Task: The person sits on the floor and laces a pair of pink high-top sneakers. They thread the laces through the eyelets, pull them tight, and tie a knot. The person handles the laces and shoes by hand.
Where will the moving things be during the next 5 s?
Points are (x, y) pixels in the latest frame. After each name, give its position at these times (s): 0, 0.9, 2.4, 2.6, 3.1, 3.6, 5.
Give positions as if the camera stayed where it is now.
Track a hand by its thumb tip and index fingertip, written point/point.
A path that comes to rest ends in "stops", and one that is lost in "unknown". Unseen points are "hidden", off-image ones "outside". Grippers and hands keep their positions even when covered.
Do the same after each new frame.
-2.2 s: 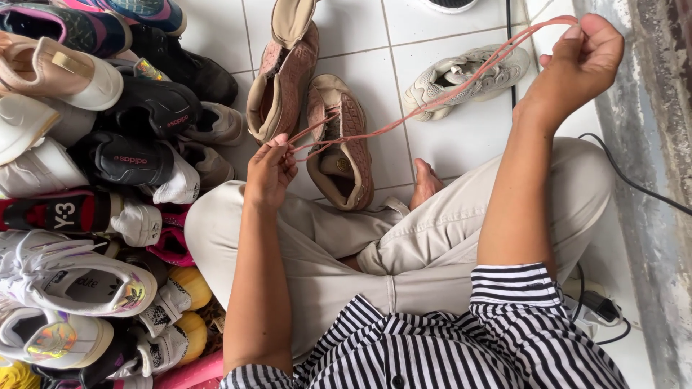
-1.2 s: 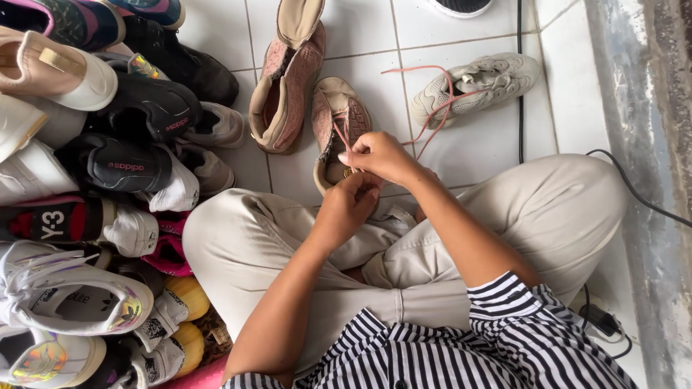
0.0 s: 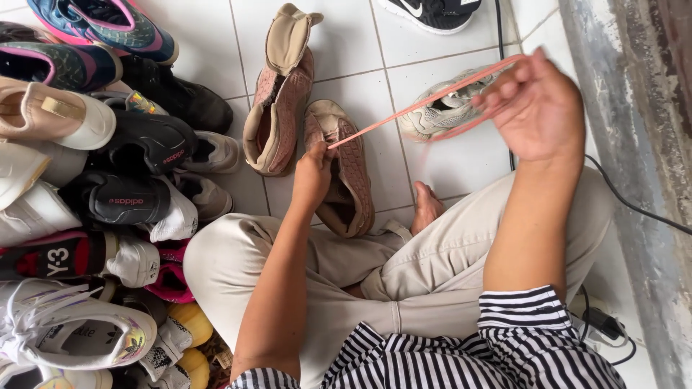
pink shoelace: (432, 99) (491, 83) (405, 145) (406, 147) (407, 141) (397, 149) (540, 166)
left hand: (330, 153)/(331, 159) (312, 144)/(321, 151) (379, 190)/(399, 191) (379, 190)/(397, 194) (380, 190)/(397, 190) (367, 182)/(378, 186) (455, 253)/(448, 273)
right hand: (536, 50)/(523, 77) outside (427, 86)/(421, 88) (422, 87)/(424, 92) (430, 83)/(433, 88) (432, 88)/(433, 93) (609, 140)/(625, 133)

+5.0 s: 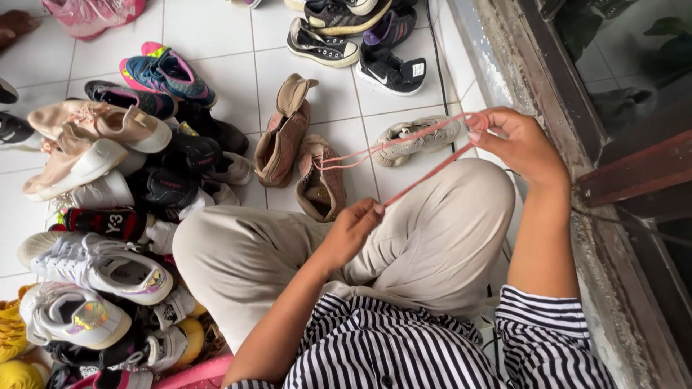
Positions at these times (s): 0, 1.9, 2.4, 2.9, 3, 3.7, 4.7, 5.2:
pink shoelace: (427, 151) (220, 251) (256, 220) (305, 178) (307, 179) (305, 177) (347, 119) (381, 135)
left hand: (380, 206)/(380, 225) (33, 358)/(48, 339) (180, 232)/(195, 240) (239, 209)/(252, 217) (270, 213)/(277, 220) (296, 209)/(300, 217) (334, 175)/(330, 174) (312, 151)/(306, 163)
right hand: (466, 137)/(475, 134) (329, 171)/(324, 177) (316, 169)/(310, 174) (328, 178)/(331, 174) (322, 194)/(326, 189) (303, 198)/(301, 200) unknown

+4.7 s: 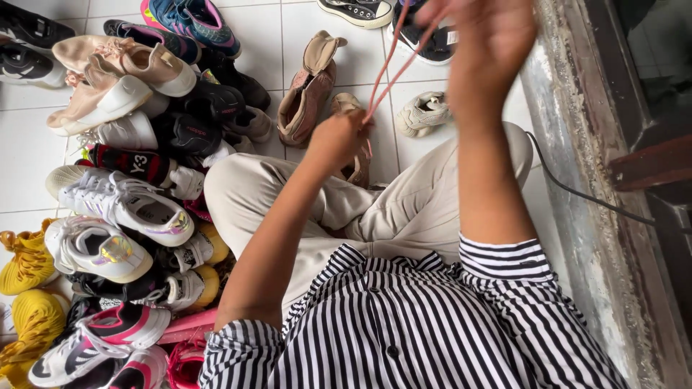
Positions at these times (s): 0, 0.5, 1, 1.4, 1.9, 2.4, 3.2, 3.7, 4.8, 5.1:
pink shoelace: (389, 70) (424, 89) (397, 46) (371, 90) (380, 79) (371, 94) stops
left hand: (368, 129)/(364, 129) (350, 101)/(342, 113) (329, 35)/(334, 40) (320, 61)/(324, 74) (345, 139)/(347, 128) (340, 123)/(338, 124) (346, 139)/(334, 131) (343, 123)/(337, 124) (335, 132)/(339, 127) (335, 131)/(340, 126)

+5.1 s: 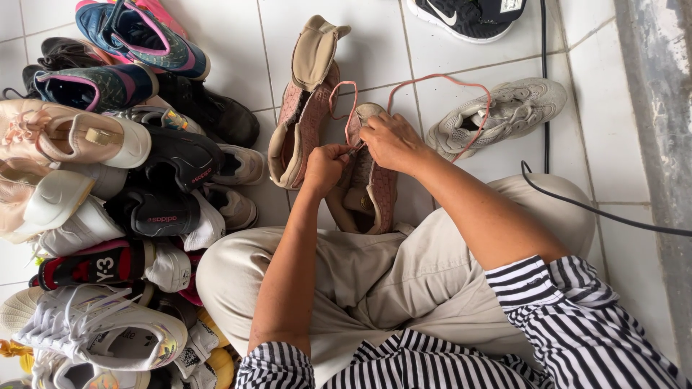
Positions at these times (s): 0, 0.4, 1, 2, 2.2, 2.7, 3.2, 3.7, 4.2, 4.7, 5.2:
pink shoelace: (387, 108) (388, 106) (388, 105) (375, 120) (351, 153) (360, 150) (371, 126) (370, 132) (365, 138) (370, 123) (370, 129)
left hand: (347, 156)/(353, 148) (349, 156)/(354, 149) (349, 155)/(353, 149) (327, 147)/(326, 146) (228, 147)/(233, 152) (272, 158)/(267, 152) (344, 156)/(339, 158) (340, 167)/(333, 169) (339, 186)/(335, 187) (343, 180)/(340, 180) (352, 172)/(337, 160)
right hand: (368, 141)/(368, 141) (367, 144)/(366, 142) (360, 151)/(365, 152) (384, 143)/(369, 135) (386, 147)/(372, 143) (392, 145)/(385, 126) (360, 176)/(387, 183) (370, 175)/(390, 197) (383, 183)/(390, 190) (373, 153)/(387, 167) (382, 131)/(371, 106)

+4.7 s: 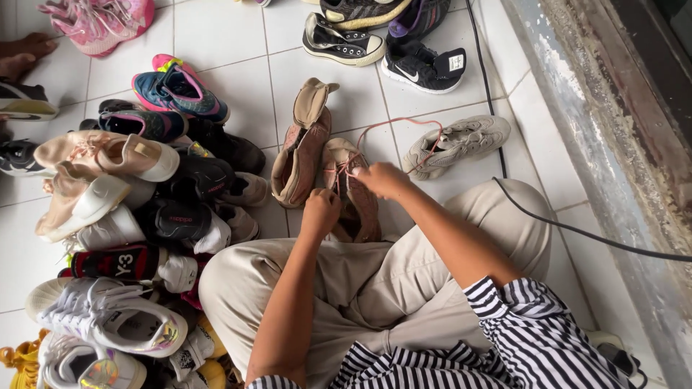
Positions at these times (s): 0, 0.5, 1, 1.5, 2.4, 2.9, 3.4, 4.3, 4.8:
pink high-top sneaker: (350, 192) (351, 194) (359, 191) (369, 188) (377, 188) (377, 189) (379, 188) (375, 186) (373, 187)
pink shoelace: (357, 151) (358, 159) (374, 169) (389, 164) (396, 166) (396, 164) (397, 163) (389, 156) (387, 155)
left hand: (336, 201)/(334, 202) (344, 195)/(331, 186) (344, 203)/(345, 184) (350, 204)/(354, 183) (356, 202)/(358, 184) (354, 201)/(357, 184) (356, 204)/(360, 186) (353, 202)/(355, 184) (351, 204)/(353, 184)
right hand: (359, 172)/(372, 187) (368, 160)/(358, 142) (380, 152)/(382, 159) (393, 140)/(396, 146) (406, 141)/(410, 139) (406, 147)/(402, 144) (408, 144)/(408, 147) (402, 132)/(404, 121) (388, 129)/(397, 141)

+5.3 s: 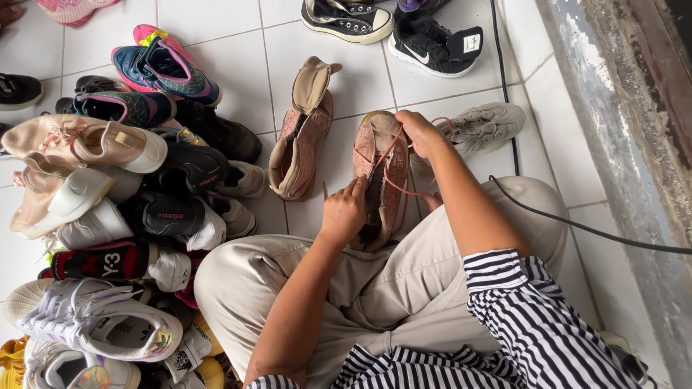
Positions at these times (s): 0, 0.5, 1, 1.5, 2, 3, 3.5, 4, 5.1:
pink high-top sneaker: (378, 180) (379, 179) (362, 182) stops
pink shoelace: (394, 145) (385, 141) (380, 161) (362, 165) (313, 178) (359, 159) (357, 163) (356, 162) (351, 169)
left hand: (359, 195)/(362, 177) (365, 193)/(362, 177) (345, 187)/(342, 177) (331, 198)/(324, 200) (189, 192)/(198, 191) (345, 179)/(339, 183) (341, 195)/(341, 197) (338, 202)/(335, 202) (344, 182)/(343, 182)
right hand: (392, 117)/(394, 121) (376, 105)/(374, 107) (392, 127)/(391, 126) (358, 184)/(382, 192) (354, 182)/(377, 183) (358, 166)/(371, 151) (363, 169)/(358, 153) (363, 167)/(357, 153) (351, 162)/(353, 165)

